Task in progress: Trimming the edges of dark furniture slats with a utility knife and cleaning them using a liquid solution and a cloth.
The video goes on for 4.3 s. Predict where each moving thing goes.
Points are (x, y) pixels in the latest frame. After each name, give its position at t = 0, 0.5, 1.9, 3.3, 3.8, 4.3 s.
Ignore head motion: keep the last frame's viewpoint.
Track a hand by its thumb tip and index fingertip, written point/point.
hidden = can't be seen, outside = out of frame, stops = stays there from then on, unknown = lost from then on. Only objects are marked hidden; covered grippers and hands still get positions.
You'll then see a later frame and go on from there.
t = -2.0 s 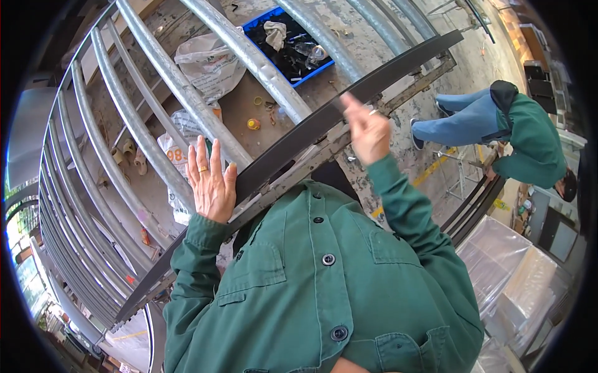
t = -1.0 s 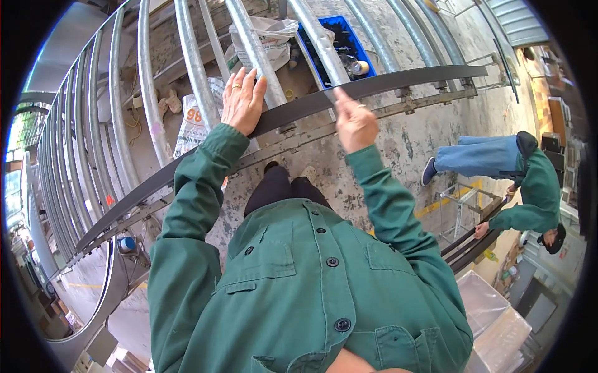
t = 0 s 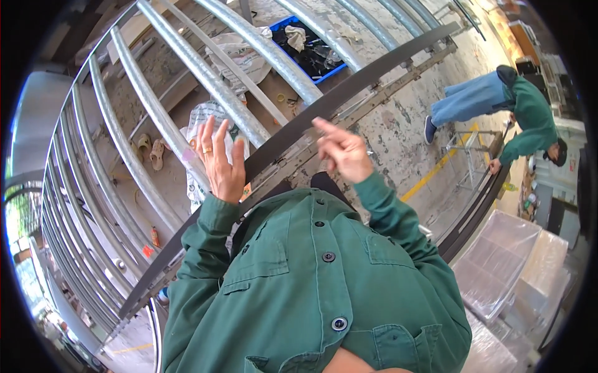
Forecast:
small metal knife blade: (312, 134) (422, 146) (488, 72) outside outside outside
left hand: (239, 142)/(227, 123) (424, 147)/(416, 151) (483, 59)/(480, 62) outside outside outside
right hand: (323, 142)/(315, 123) (424, 154)/(427, 132) (482, 69)/(480, 68) (484, 48)/(483, 51) (448, 12)/(447, 13) outside

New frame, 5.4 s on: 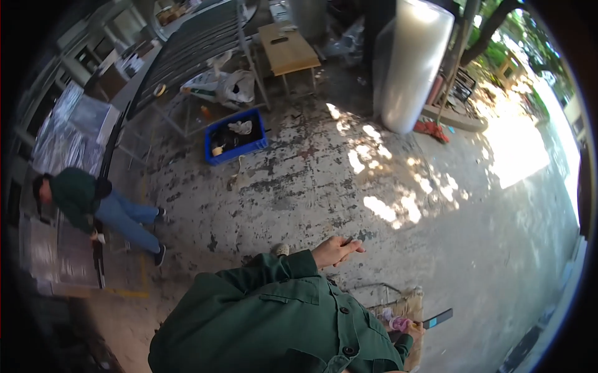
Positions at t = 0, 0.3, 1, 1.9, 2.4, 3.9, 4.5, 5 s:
small metal knife blade: (347, 242) (305, 235) hidden hidden hidden (102, 124) (113, 95) (128, 77)
pink bottle with yellow cap: (399, 324) (377, 260) (180, 193) (140, 174) (121, 159) (107, 120) (118, 92) (132, 77)
off-white cleaning cloth: (219, 61) (219, 61) (219, 61) (244, 61) (216, 40) (100, 105) (116, 84) (129, 72)
left hand: (357, 244)/(361, 253) (315, 239)/(317, 241) (185, 211)/(168, 191) (146, 168)/(135, 175) (125, 156)/(113, 157) (106, 122)/(104, 115) (116, 96)/(116, 86) (128, 79)/(132, 72)
right hand: (409, 320)/(414, 320) (382, 261)/(386, 256) (171, 188)/(169, 183) (252, 53)/(250, 60) (215, 28)/(214, 29) (104, 105)/(108, 104) (122, 86)/(123, 86) (134, 77)/(136, 77)

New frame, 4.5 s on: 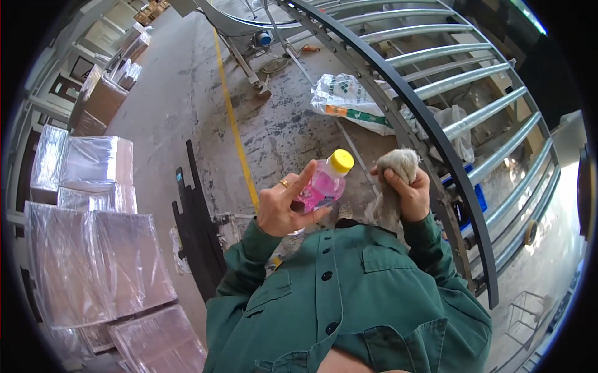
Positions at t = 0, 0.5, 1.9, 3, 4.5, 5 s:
small metal knife blade: (297, 206) (297, 95) hidden hidden (422, 116) (421, 116)
pink bottle with yellow cap: (320, 185) (318, 79) (424, 25) (453, 51) stops
off-white cleaning cloth: (394, 179) (353, 70) (446, 55) (446, 75) (476, 136) (474, 130)
left hand: (324, 208)/(311, 160) (298, 102)/(328, 79) (425, 44)/(428, 31) (452, 66)/(452, 46) (421, 126)/(435, 132) (419, 127)/(434, 134)
right hand: (389, 172)/(383, 167) (357, 108)/(353, 103) (462, 144)/(458, 132) (449, 171)/(452, 169) (437, 187)/(442, 188) (436, 180)/(442, 180)

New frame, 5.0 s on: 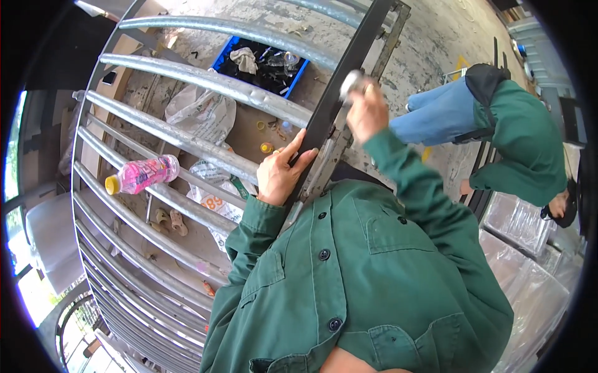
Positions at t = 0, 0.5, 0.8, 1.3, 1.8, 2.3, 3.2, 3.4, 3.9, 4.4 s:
off-white cleaning cloth: (352, 86) (344, 96) (355, 61) (352, 70) (371, 102) (354, 100) (354, 94) (372, 52) (387, 18) (384, 29)
right hand: (356, 103)/(349, 94) (344, 105)/(342, 95) (359, 74)/(357, 66) (354, 80)/(350, 72) (373, 93)/(367, 88) (354, 86)/(358, 82) (354, 71)/(360, 74) (374, 35)/(379, 42) (392, 1)/(398, 12) (388, 15)/(394, 22)

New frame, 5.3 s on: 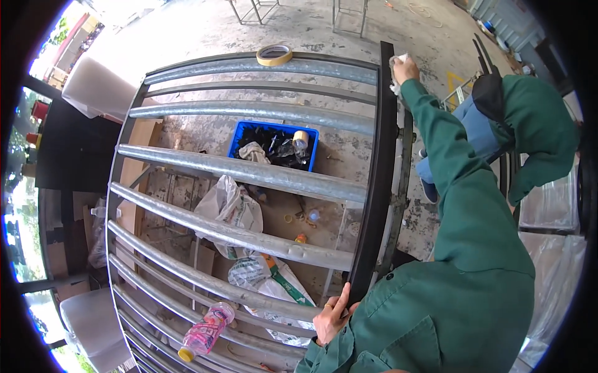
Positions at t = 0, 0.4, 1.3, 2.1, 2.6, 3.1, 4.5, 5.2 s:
small metal knife blade: (345, 312) (343, 312) (340, 295) (337, 287) hidden hidden (334, 352) (327, 300)
off-white cleaning cloth: (397, 72) (390, 59) (380, 256) (368, 287) (356, 290) (453, 291) (431, 326) (361, 300)
left hand: (359, 304)/(347, 284) (362, 303)/(349, 283) (354, 288)/(347, 271) (350, 282)/(343, 267) (342, 277)/(336, 261) (315, 273)/(300, 262) (351, 345)/(344, 340) (341, 297)/(333, 285)
right hand: (392, 55)/(400, 60) (393, 47)/(399, 53) (377, 243)/(382, 233) (362, 288)/(366, 278) (348, 298)/(354, 284) (454, 287)/(453, 277) (429, 319)/(423, 313) (351, 279)/(355, 282)

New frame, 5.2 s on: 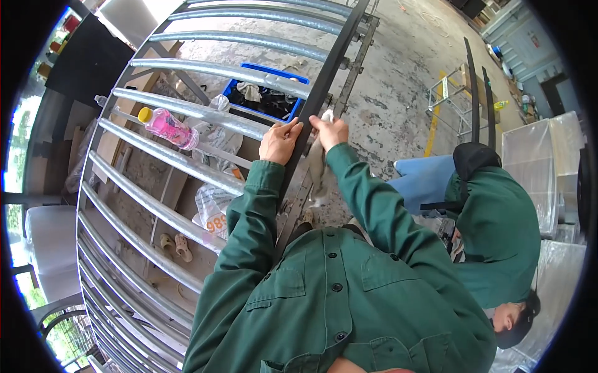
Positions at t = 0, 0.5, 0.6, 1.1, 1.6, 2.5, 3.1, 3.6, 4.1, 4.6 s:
off-white cleaning cloth: (320, 149) (322, 147) (332, 139) (332, 142) (321, 149) (328, 132) (342, 117) (341, 108) (332, 110) (335, 112)
right hand: (312, 116)/(315, 124) (314, 122)/(319, 125) (322, 107)/(327, 111) (321, 111)/(327, 116) (313, 125)/(319, 130) (324, 104)/(331, 104) (337, 83)/(342, 87) (338, 78)/(342, 82) (326, 88)/(333, 88) (331, 91)/(338, 88)

